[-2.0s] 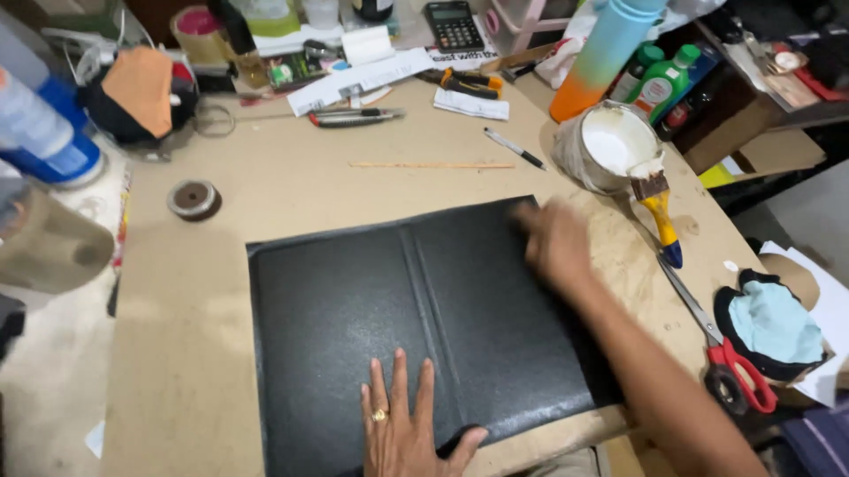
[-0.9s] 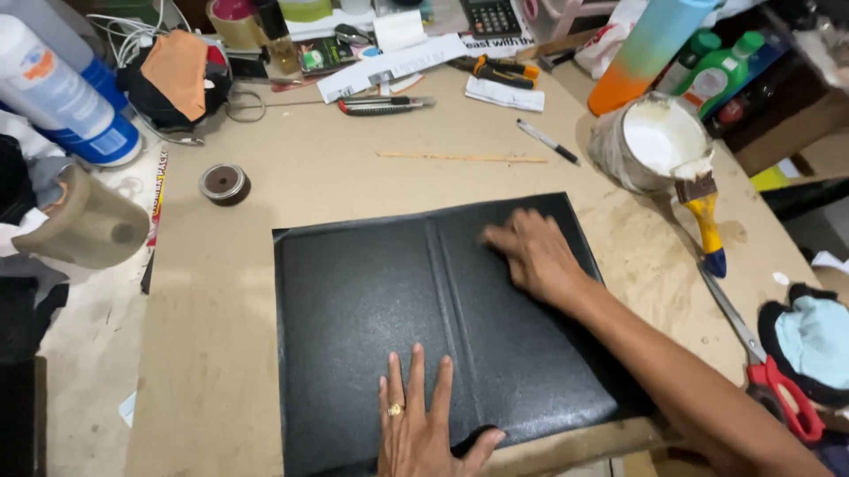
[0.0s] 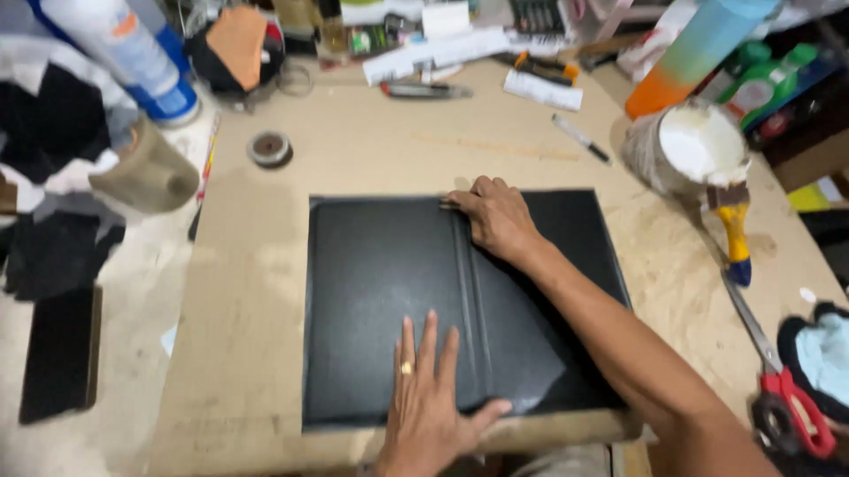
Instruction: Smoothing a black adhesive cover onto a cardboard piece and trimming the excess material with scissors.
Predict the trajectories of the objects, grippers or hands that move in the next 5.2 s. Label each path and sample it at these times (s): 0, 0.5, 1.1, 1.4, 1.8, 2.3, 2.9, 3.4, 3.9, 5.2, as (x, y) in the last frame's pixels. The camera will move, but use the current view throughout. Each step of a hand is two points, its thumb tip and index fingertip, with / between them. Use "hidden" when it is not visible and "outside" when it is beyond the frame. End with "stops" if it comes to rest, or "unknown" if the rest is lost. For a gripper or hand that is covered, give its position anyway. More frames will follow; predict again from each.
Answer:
black-covered cardboard book cover: (467, 305) (475, 307) (474, 300) (476, 310) (464, 427) (453, 417) (444, 399) (448, 374) (445, 370) (450, 377)
flat brown wooden smoothing stick: (454, 203) (603, 389) (749, 365) (749, 365) (749, 365) (749, 365) (742, 349) (681, 342) (558, 378) (642, 224)
left hand: (507, 408)/(455, 331) (369, 376)/(352, 342) (303, 347)/(289, 330) (302, 372)/(294, 359) outside outside outside outside/(325, 469) outside outside
right hand: (474, 214)/(450, 205) (623, 405)/(596, 379) (661, 376)/(660, 349) (672, 393)/(661, 365) outside outside (744, 380)/(739, 360) (694, 365)/(671, 345) (588, 392)/(558, 374) (650, 256)/(640, 225)

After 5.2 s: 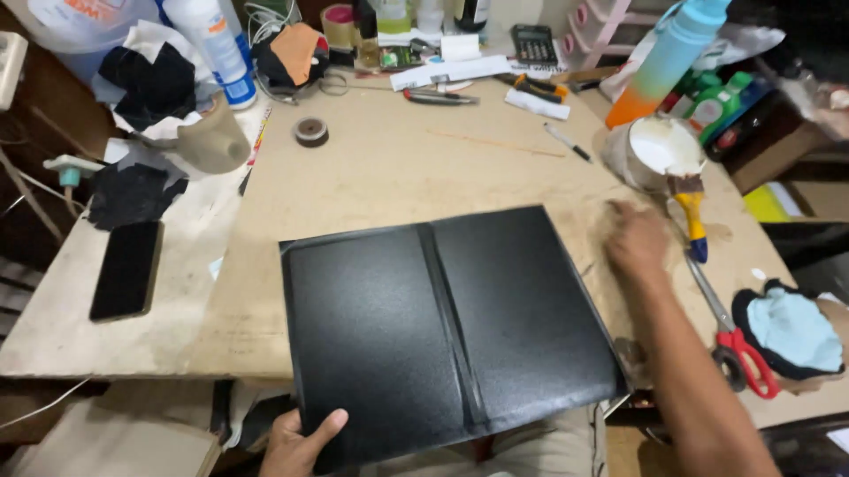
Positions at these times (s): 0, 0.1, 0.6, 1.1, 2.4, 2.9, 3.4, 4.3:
black-covered cardboard book cover: (448, 329) (444, 322) (445, 320) (448, 324) (470, 328) (473, 333) stops
red and black handled scissors: (731, 339) (731, 339) (731, 339) (731, 339) outside outside outside outside
flat brown wooden smoothing stick: (617, 208) (638, 224) (662, 248) stops
left hand: (341, 406)/(347, 402) (340, 413)/(346, 409) (318, 420)/(310, 422) (227, 264)/(237, 237) (632, 413)/(633, 435) (633, 423)/(638, 450) (633, 424)/(635, 445) (613, 411)/(625, 446)
right hand: (621, 229)/(614, 204) (637, 233)/(643, 220) (609, 294)/(602, 291) (660, 352)/(634, 306) outside outside outside outside

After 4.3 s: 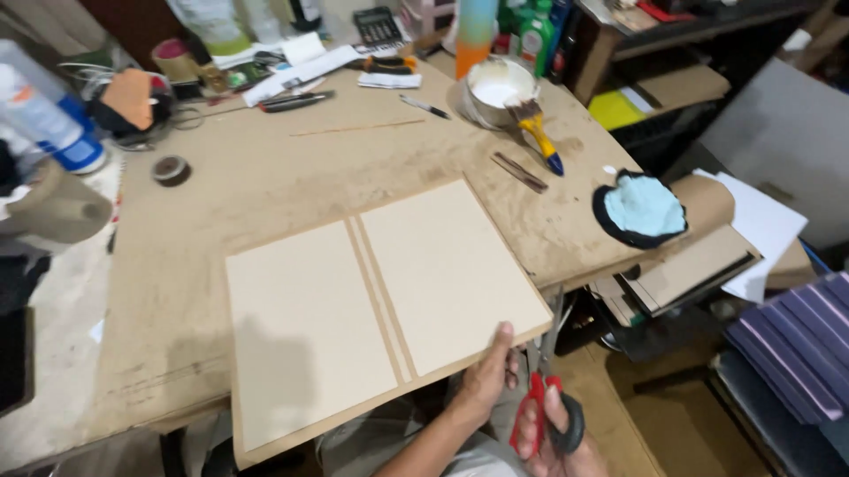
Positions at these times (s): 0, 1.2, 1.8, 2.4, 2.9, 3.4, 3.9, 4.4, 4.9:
black-covered cardboard book cover: (379, 302) (344, 316) (343, 319) (341, 321) (340, 302) (308, 278) (324, 277) stops
red and black handled scissors: (543, 383) (550, 409) (546, 410) (546, 411) (550, 399) (551, 409) (515, 413) (505, 411) (504, 415)
left hand: (501, 326)/(525, 353) (361, 465)/(364, 443) (364, 467)/(356, 462) (365, 472)/(358, 465) (308, 453)/(296, 462) (427, 370)/(438, 391) (460, 350)/(464, 350) (462, 355)/(472, 364) (415, 379)/(433, 381)
right hand: (549, 384)/(531, 426) (554, 434)/(558, 462) (552, 435)/(546, 460) (549, 438)/(551, 463) (548, 420)/(545, 450) (550, 430)/(544, 422) (521, 436)/(531, 463) (507, 435)/(528, 467) (510, 445)/(530, 468)

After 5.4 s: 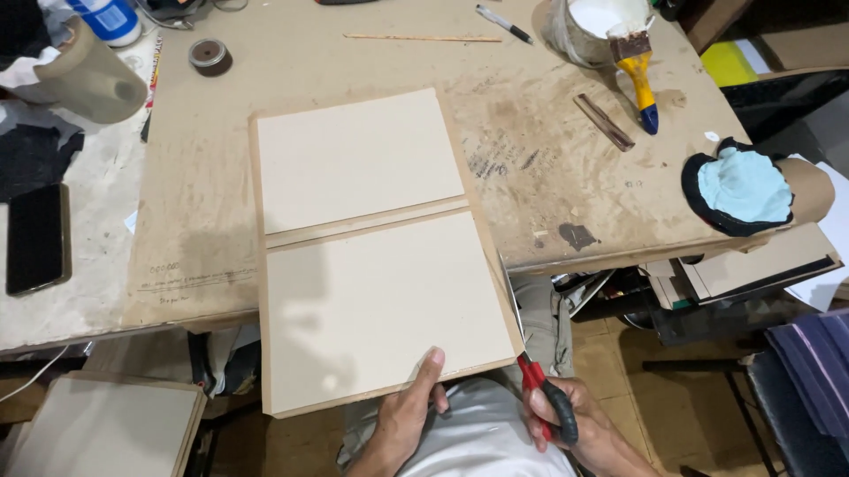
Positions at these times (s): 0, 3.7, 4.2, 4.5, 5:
black-covered cardboard book cover: (369, 225) hidden hidden hidden (307, 227)
red and black handled scissors: (529, 370) (523, 280) (522, 270) (520, 280) (611, 360)
right hand: (529, 396)/(540, 420) (511, 288)/(511, 324) (510, 272)/(511, 306) (509, 291)/(505, 325) (597, 383)/(599, 415)

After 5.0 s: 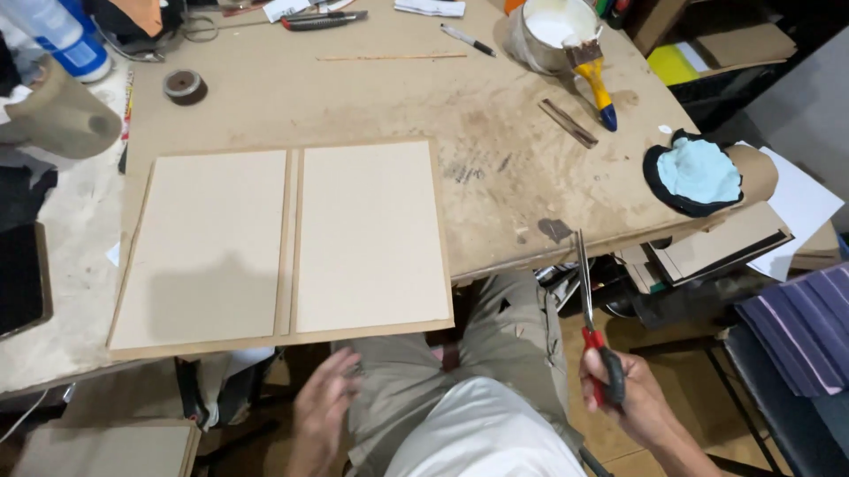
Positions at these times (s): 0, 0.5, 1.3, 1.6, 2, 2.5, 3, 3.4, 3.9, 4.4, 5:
black-covered cardboard book cover: (288, 241) (339, 240) (355, 241) (357, 242) (358, 242) (359, 242) (358, 244) (324, 255) stops
red and black handled scissors: (593, 341) (561, 365) (543, 344) (542, 344) (539, 345) (538, 344) (532, 333) (573, 367) (578, 359) (547, 358) (542, 352)
left hand: (345, 383)/(345, 350) (486, 283)/(488, 293) (509, 278)/(520, 285) (507, 277)/(525, 296) (506, 276)/(528, 296) (509, 279)/(525, 293) (486, 281)/(495, 297) (344, 386)/(335, 367) (330, 387)/(324, 370) (326, 396)/(317, 385) (330, 398)/(327, 380)
right hand: (582, 364)/(587, 394) (570, 393)/(555, 407) (542, 366)/(533, 385) (539, 366)/(530, 387) (536, 369)/(529, 390) (535, 365)/(527, 386) (532, 346)/(524, 370) (585, 388)/(581, 408) (588, 381)/(583, 414) (556, 381)/(550, 403) (546, 375)/(543, 397)

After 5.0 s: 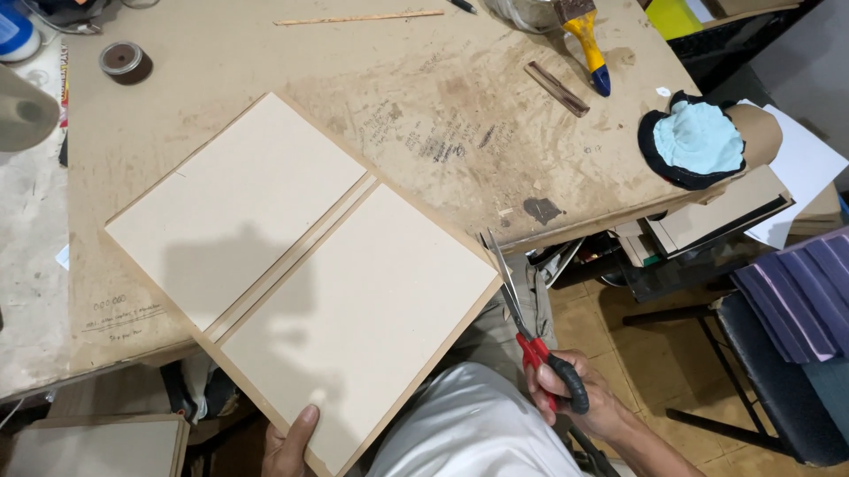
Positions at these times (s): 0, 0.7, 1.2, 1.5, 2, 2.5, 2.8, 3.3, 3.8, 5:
black-covered cardboard book cover: (292, 260) (294, 259) (250, 244) (225, 236) (273, 223) (271, 225) (270, 225) (271, 233) (264, 245) (279, 267)
red and black handled scissors: (532, 348) (530, 347) (533, 329) (533, 336) (501, 357) (489, 355) (489, 353) (483, 352) (477, 353) (475, 349)
right hand: (537, 374)/(534, 394) (532, 369)/(532, 392) (526, 356)/(530, 371) (530, 372)/(534, 377) (509, 380)/(507, 396) (493, 381)/(500, 401) (492, 385)/(508, 397) (488, 378)/(493, 398) (483, 378)/(487, 397) (468, 372)/(485, 393)

